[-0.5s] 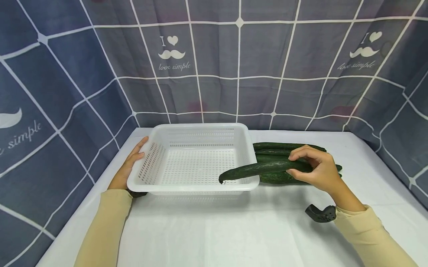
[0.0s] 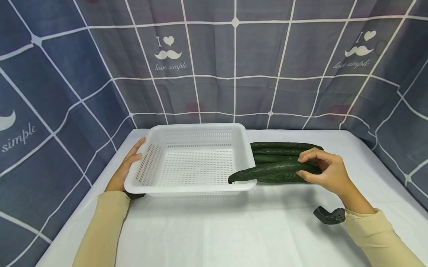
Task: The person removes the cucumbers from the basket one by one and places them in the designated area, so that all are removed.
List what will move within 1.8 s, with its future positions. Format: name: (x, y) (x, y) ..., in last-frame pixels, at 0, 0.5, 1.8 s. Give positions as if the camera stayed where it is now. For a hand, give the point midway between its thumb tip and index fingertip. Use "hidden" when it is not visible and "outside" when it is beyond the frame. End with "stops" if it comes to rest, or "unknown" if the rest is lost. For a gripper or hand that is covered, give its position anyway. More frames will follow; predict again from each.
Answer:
dark green cucumber: (276, 169) (289, 172) (299, 175)
right hand: (302, 171) (318, 173) (328, 178)

